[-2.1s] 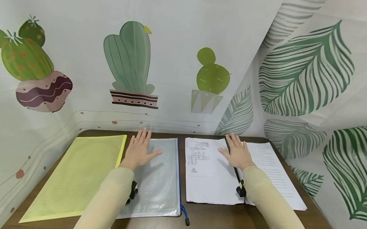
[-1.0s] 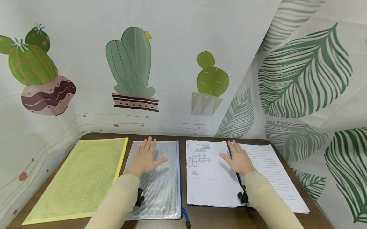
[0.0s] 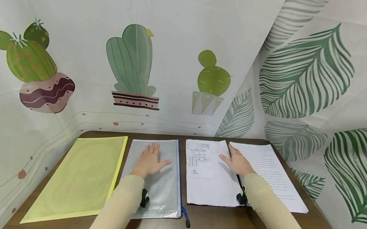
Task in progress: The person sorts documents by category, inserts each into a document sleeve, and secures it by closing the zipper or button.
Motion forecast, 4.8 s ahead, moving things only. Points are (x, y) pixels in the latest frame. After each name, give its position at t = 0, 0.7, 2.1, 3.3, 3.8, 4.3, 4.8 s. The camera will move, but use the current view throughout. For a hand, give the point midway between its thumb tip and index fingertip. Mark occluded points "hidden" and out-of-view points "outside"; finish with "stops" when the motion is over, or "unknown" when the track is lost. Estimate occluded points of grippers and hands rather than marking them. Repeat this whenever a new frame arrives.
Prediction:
clear mesh document sleeve with blue zipper: (154, 176) (154, 176) (154, 176) (150, 170) stops
white paper stack with a diagram: (212, 170) (212, 170) (212, 170) (209, 170) (207, 170) (210, 163) (212, 158)
right hand: (227, 150) (226, 152) (225, 162) (228, 159) (229, 164) (231, 162) (232, 161)

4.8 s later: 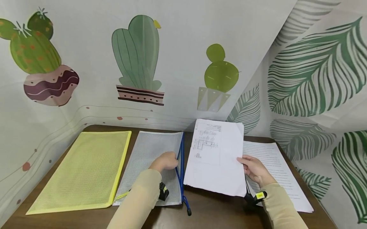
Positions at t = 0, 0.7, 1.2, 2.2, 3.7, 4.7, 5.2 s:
white paper stack with a diagram: (217, 155) (215, 156) (209, 163) (207, 163) (205, 164) (202, 162) (200, 161)
right hand: (237, 159) (235, 159) (230, 162) (228, 162) (224, 163) (224, 161) (224, 160)

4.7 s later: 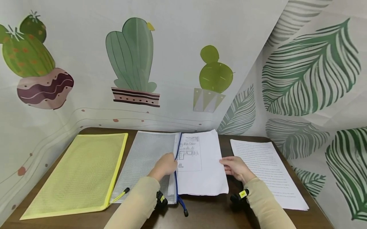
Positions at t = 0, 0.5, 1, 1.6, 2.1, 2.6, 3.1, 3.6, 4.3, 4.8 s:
white paper stack with a diagram: (198, 163) (197, 162) (194, 160) (193, 161) (192, 161) stops
right hand: (221, 161) (220, 160) (217, 160) (216, 160) (215, 160) (213, 159) (216, 159) (213, 159) stops

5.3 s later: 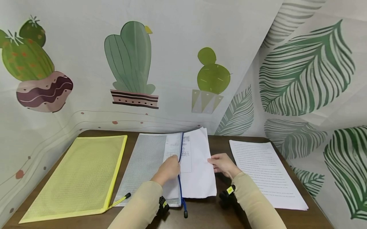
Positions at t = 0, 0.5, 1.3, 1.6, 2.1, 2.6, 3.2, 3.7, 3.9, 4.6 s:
white paper stack with a diagram: (186, 163) (183, 163) (181, 164) (179, 164) (178, 164) (177, 164) (174, 164) (172, 163) stops
right hand: (209, 161) (206, 160) (203, 160) (203, 161) (201, 161) (200, 161) (197, 162) (197, 162) (198, 162) (195, 162)

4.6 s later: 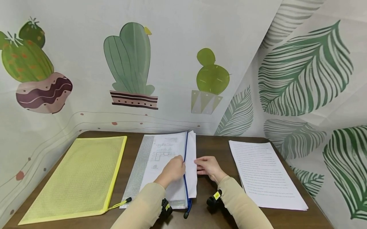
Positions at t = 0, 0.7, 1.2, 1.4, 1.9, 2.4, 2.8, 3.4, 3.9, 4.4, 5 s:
white paper stack with a diagram: (170, 164) (168, 164) (168, 164) (166, 163) (166, 163) (165, 163) (164, 163) (163, 162) stops
right hand: (195, 162) (194, 162) (193, 162) (193, 161) (191, 161) (190, 161) (189, 160) stops

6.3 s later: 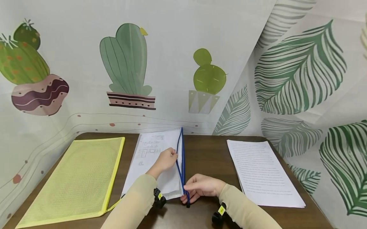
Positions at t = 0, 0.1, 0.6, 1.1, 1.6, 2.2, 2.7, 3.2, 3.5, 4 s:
left hand: (177, 156) (177, 156) (178, 159) (184, 171) (183, 179) stops

